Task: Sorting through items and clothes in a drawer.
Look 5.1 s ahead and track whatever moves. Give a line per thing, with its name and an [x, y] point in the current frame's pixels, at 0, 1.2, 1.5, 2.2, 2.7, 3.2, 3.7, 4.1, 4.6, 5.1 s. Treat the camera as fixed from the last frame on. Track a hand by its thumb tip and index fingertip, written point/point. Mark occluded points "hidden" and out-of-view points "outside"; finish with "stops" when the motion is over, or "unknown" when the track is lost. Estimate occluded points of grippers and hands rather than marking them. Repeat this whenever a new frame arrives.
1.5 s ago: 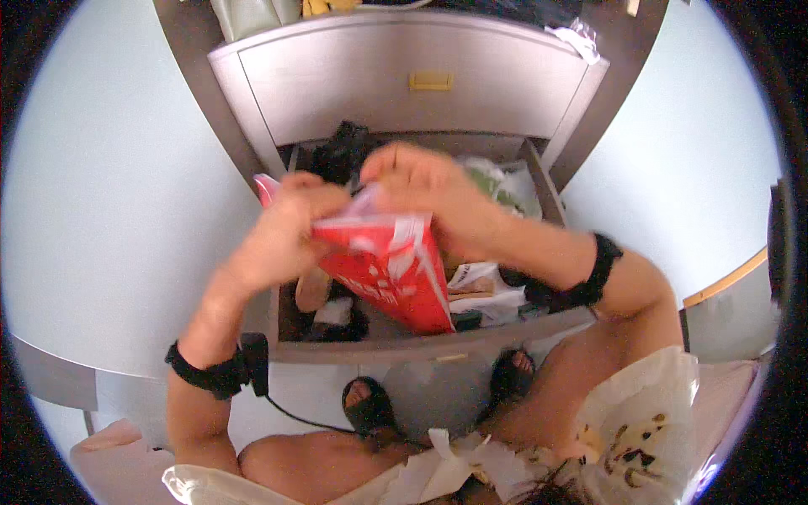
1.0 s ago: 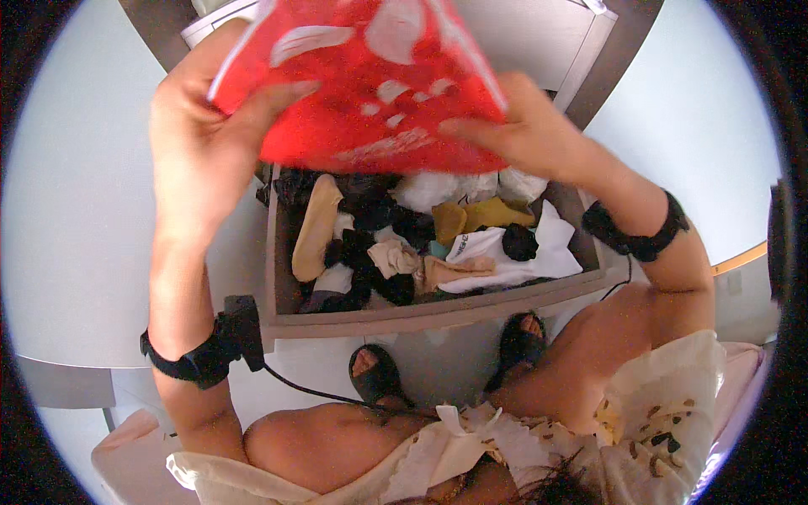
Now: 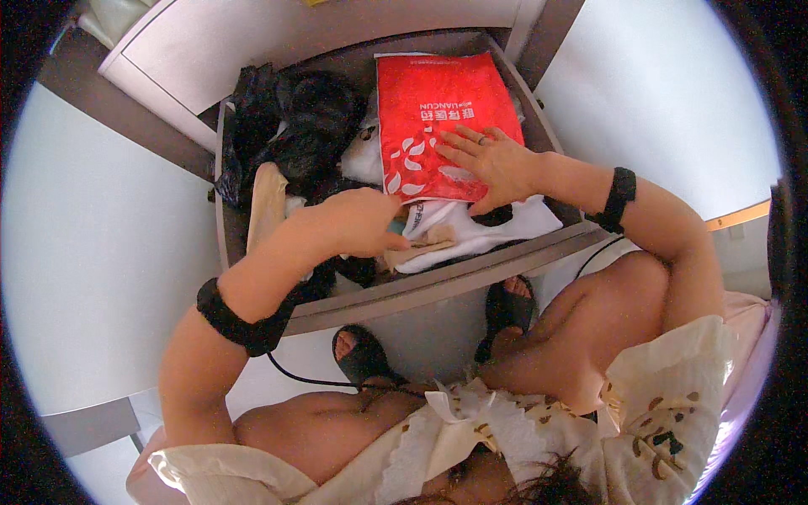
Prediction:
red plastic bag: [444, 124] [457, 126] [457, 126] [447, 108] [454, 103] [461, 94] [454, 72] [454, 86] stops
white crew sock: [480, 237] [480, 237] [446, 242] [414, 252] stops
rolled black sock: [494, 215] [469, 205] [466, 210] [361, 232] stops
crumpled beige stocking: [419, 246] [275, 256] [309, 268] stops
left hand: [401, 246]/[385, 218] [297, 257]/[273, 248] [370, 227]/[364, 202] [428, 180]/[437, 169] [414, 97]/[418, 72] [411, 86]/[420, 61] [393, 64]/[408, 44] [411, 110]/[415, 67] [412, 122]/[410, 86] [419, 104]/[419, 79]
right hand: [475, 193]/[441, 150] [500, 238]/[484, 206] [495, 247]/[468, 214] [512, 134]/[501, 117] [491, 86]/[477, 65] [481, 141]/[486, 135] [490, 73]/[458, 47] [473, 127]/[453, 65] [488, 123]/[462, 83] [475, 90]/[457, 74]

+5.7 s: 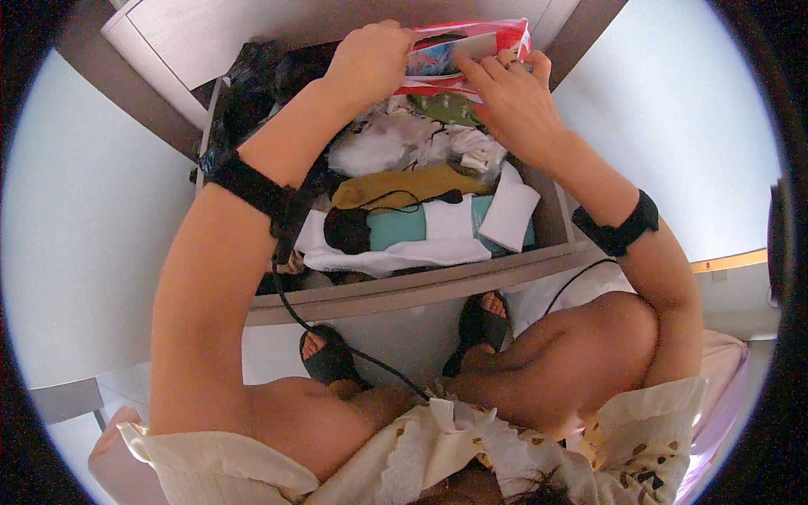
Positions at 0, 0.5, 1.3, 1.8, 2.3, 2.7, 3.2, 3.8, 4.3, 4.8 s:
red plastic bag: [457, 57] [460, 55] [465, 65] [442, 48] [422, 41] [423, 44] [420, 43] [436, 55] [462, 105] [463, 97]
left hand: [403, 55]/[403, 45] [404, 42]/[400, 34] [408, 53]/[410, 43] [380, 33]/[382, 23] [360, 29]/[360, 20] [363, 31]/[358, 24] [358, 30]/[356, 22] [371, 43]/[370, 35] [416, 102]/[413, 93] [422, 107]/[410, 96]
right hand: [484, 93]/[466, 61] [498, 111]/[486, 101] [496, 127]/[482, 114] [484, 114]/[473, 101] [480, 105]/[456, 87] [479, 114]/[453, 94] [466, 111]/[454, 93] [482, 122]/[461, 107] [499, 156]/[494, 147] [499, 147]/[481, 112]

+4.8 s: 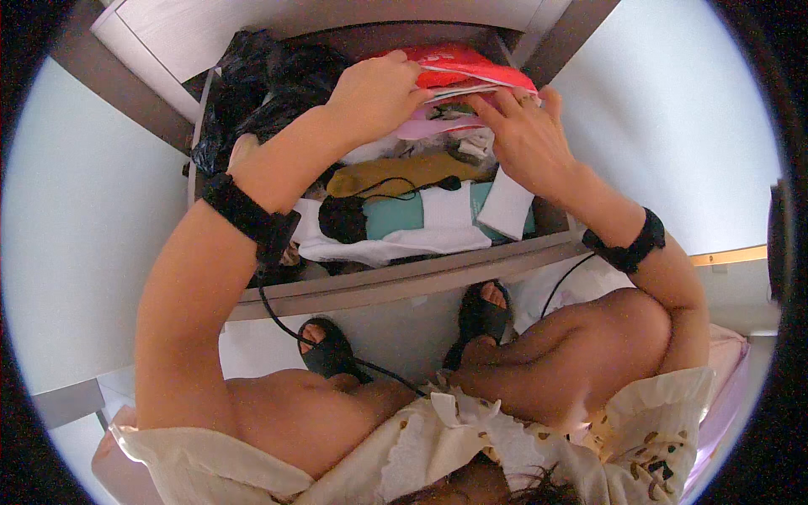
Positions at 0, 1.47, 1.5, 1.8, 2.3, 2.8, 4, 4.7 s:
red plastic bag: [461, 83] [449, 100] [449, 102] [454, 133] stops
white crew sock: [398, 246] [398, 246] [398, 246] [398, 246] [406, 240] [401, 238] [214, 205] [197, 225]
white crew sock: [447, 207] [447, 207] [447, 207] [447, 207] [439, 219] [432, 211] [284, 150] [357, 176]
white sock with black lettering: [506, 205] [506, 205] [506, 205] [506, 205] [506, 205] [506, 205] [506, 205] [468, 206]
left hand: [419, 93]/[407, 83] [464, 144]/[455, 119] [465, 162]/[457, 136] [414, 199]/[421, 168] [398, 266]/[407, 229] [391, 264]/[389, 218] [214, 159]/[212, 155] [230, 198]/[218, 183]
right hand: [498, 134]/[480, 98] [535, 135]/[529, 125] [536, 145]/[531, 135] [513, 177]/[518, 172] [455, 248]/[441, 212] [448, 216]/[437, 205] [378, 187]/[360, 167] [494, 196]/[484, 189]

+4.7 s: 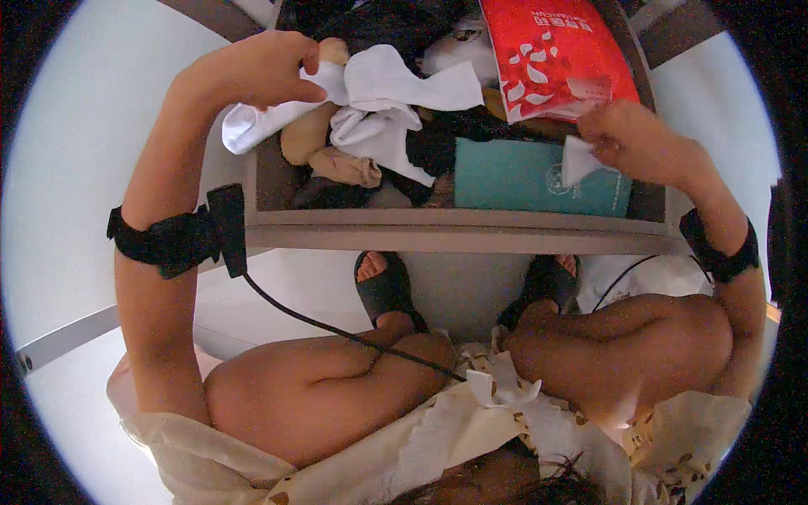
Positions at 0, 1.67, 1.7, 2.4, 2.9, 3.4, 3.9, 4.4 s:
white crew sock: [271, 116] [180, 119] stops
white sock with black lettering: [583, 158] [491, 25] [489, 27] [430, 45] [426, 43] [413, 36] [386, 150] [386, 150]
white sock with black lettering: hidden hidden hidden hidden hidden [662, 186] [617, 73] outside
left hand: [319, 89]/[305, 73] outside outside outside outside outside outside outside
right hand: [605, 156]/[597, 146] [547, 57]/[531, 63] [546, 56]/[531, 65] [641, 176]/[636, 174] [620, 178]/[616, 175] [680, 172]/[680, 171] [689, 41]/[672, 33] outside

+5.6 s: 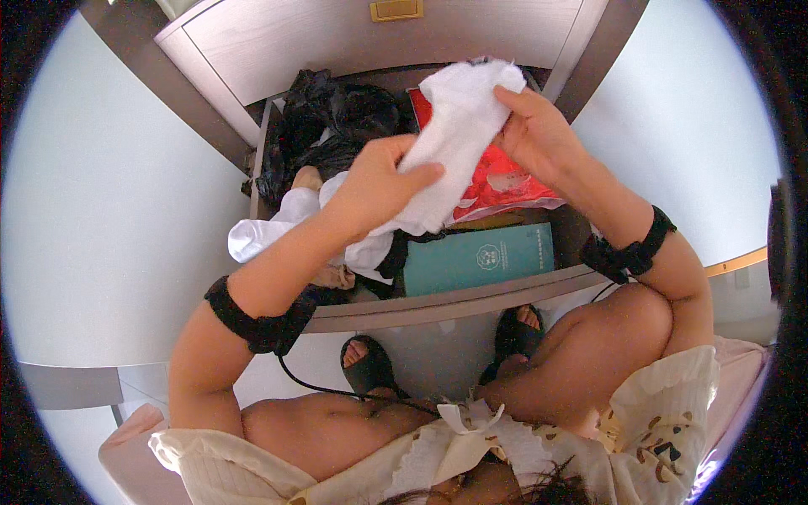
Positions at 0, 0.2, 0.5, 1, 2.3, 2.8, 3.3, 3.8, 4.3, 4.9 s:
white sock with black lettering: [452, 139] [419, 163] [433, 142] [437, 136] [441, 147] [430, 126] [409, 36] [497, 52] outside outside
left hand: [449, 183]/[439, 164] [420, 145]/[409, 140] [443, 116]/[437, 131] [432, 115]/[426, 139] [431, 155]/[399, 121] [420, 123]/[399, 93] [382, 27]/[331, 7] [495, 27]/outside outside outside
right hand: [504, 79]/[488, 71] [472, 129]/[479, 135] [442, 151]/[449, 135] [444, 146]/[453, 144] [452, 142]/[459, 101] [445, 123]/[454, 85] [405, 16]/outside [536, 8]/outside outside outside

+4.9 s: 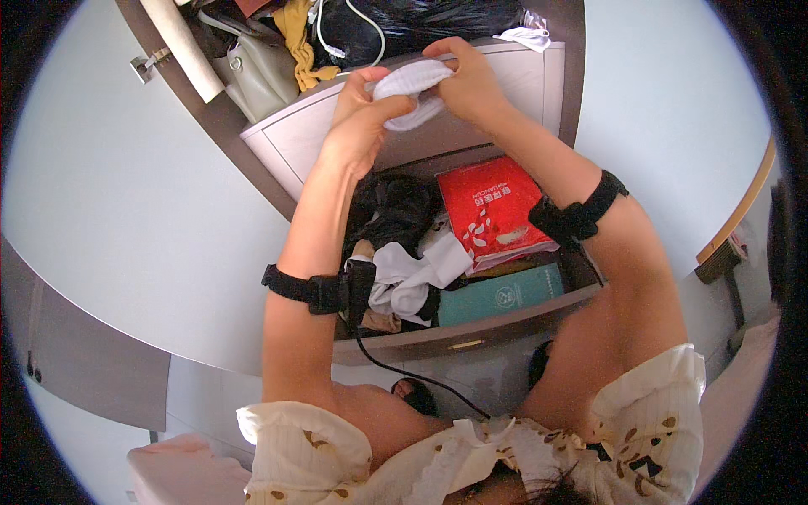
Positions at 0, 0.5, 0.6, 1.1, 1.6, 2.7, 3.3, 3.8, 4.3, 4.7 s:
white sock with black lettering: [412, 91] [394, 92] [395, 87] [381, 103] [393, 88] [388, 90] [419, 105] [385, 93] [385, 87] [390, 85]
left hand: [409, 99]/[393, 70] [372, 102]/[340, 78] [384, 97]/[352, 78] [369, 106]/[335, 86] [387, 92]/[374, 81] [372, 96]/[360, 78] [396, 83]/[423, 71] [372, 80]/[377, 69] [334, 94]/[321, 102] [316, 97]/[315, 102]
right hand: [427, 82]/[426, 51] [397, 103]/[411, 65] [414, 87]/[431, 45] [395, 110]/[414, 65] [403, 75]/[417, 35] [413, 90]/[391, 63] [409, 73]/[400, 56] [414, 80]/[412, 76] [470, 53]/[470, 54] [495, 52]/[493, 52]

